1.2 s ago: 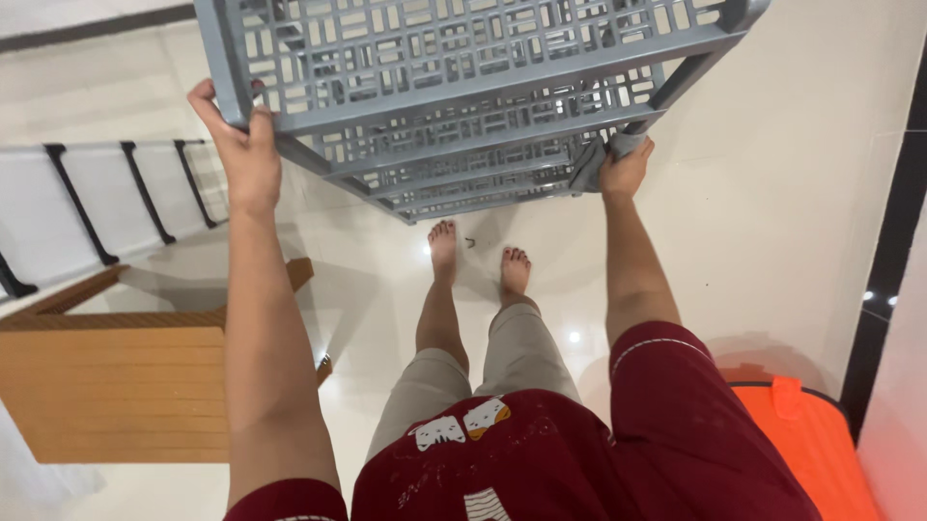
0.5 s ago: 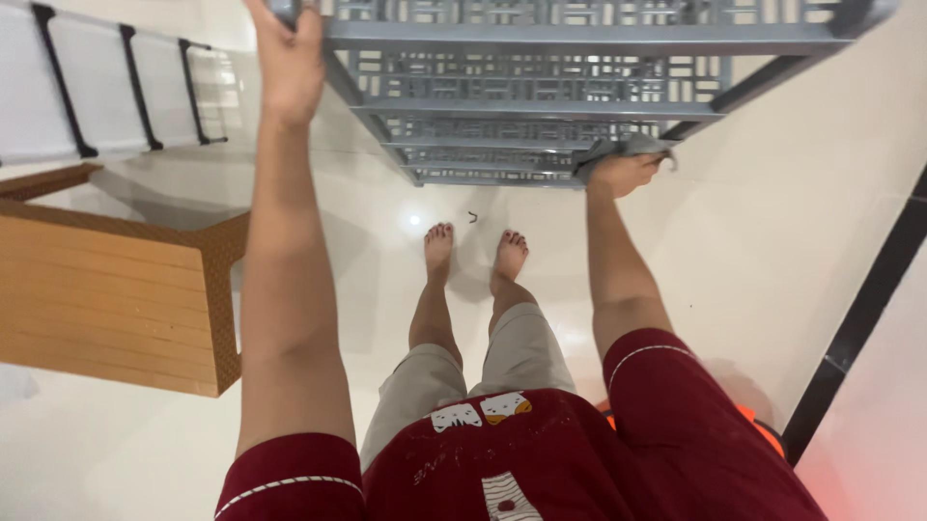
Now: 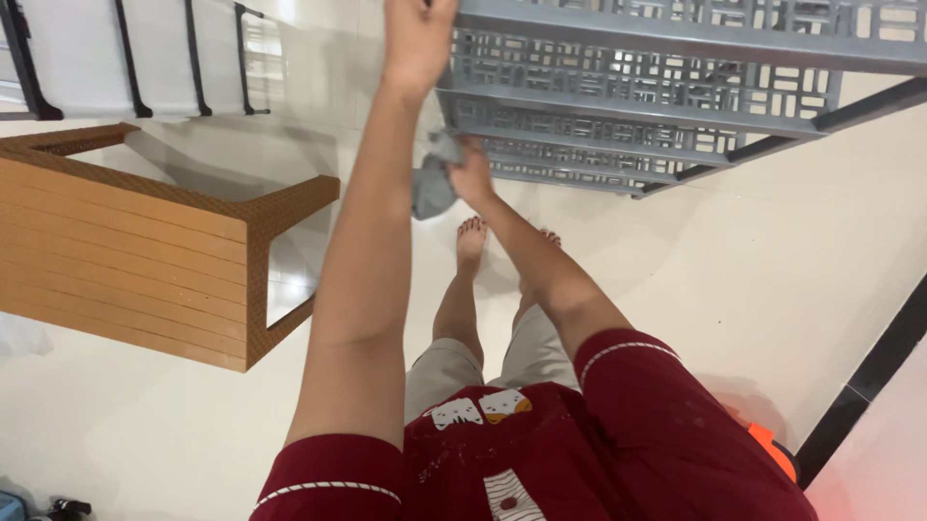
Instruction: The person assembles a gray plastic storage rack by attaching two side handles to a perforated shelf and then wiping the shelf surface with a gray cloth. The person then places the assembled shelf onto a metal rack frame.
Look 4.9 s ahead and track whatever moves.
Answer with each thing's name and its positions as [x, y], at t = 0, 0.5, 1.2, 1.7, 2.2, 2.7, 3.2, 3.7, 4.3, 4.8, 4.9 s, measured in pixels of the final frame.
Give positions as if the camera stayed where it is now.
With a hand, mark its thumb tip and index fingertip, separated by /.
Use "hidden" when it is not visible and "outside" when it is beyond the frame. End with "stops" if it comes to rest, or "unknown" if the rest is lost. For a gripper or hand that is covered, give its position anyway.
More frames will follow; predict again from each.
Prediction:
gray plastic storage rack: [637, 87] [636, 72] [660, 55] [665, 108] [688, 97] [528, 152] stops
gray cloth: [435, 177] [446, 169] [902, 234] [870, 285] [856, 307] [692, 275] [496, 322] [366, 319] [266, 277] [130, 256] [130, 256]
left hand: outside/[443, 12] outside [491, 29]/outside [472, 107]/[462, 68] [486, 122]/[469, 79] [603, 227]/[580, 162] [507, 280]/[484, 239] [383, 294]/[349, 277] [340, 265]/[309, 245] [327, 204]/[316, 180] [319, 199]/[325, 179]
right hand: [459, 156]/[468, 128] [464, 156]/[460, 129] [921, 125]/[914, 130] [858, 174]/[873, 164] [854, 187]/[884, 174] [739, 148]/[718, 137] [504, 221]/[486, 214] [406, 282]/[398, 255] [366, 258]/[359, 239] [353, 170]/[349, 170] [366, 164]/[360, 169]

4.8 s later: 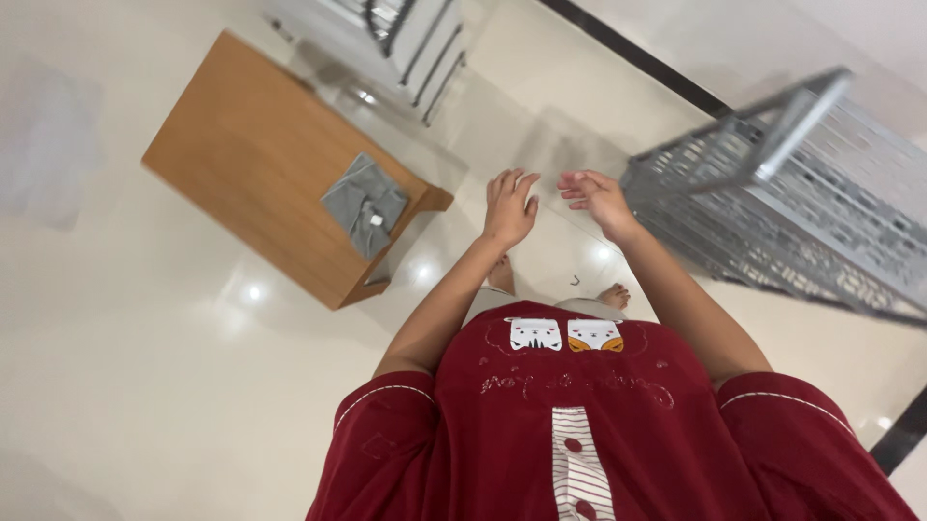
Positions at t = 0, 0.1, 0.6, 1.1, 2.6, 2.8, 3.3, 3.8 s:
gray plastic storage rack: [789, 203] [789, 203] [789, 203] [795, 101] [837, 63] [874, 28] stops
left hand: [532, 201]/[537, 176] [533, 193]/[551, 176] [622, 161]/[631, 138] [596, 86]/[590, 65] [643, 8]/outside [664, 56]/outside [683, 80]/[683, 33] [750, 72]/[764, 33]
right hand: [579, 176]/[565, 177] [598, 172]/[579, 178] [788, 196]/[756, 197] [881, 186]/[898, 178] [903, 126]/outside [859, 138]/outside [789, 120]/[845, 91] [804, 123]/[839, 82]

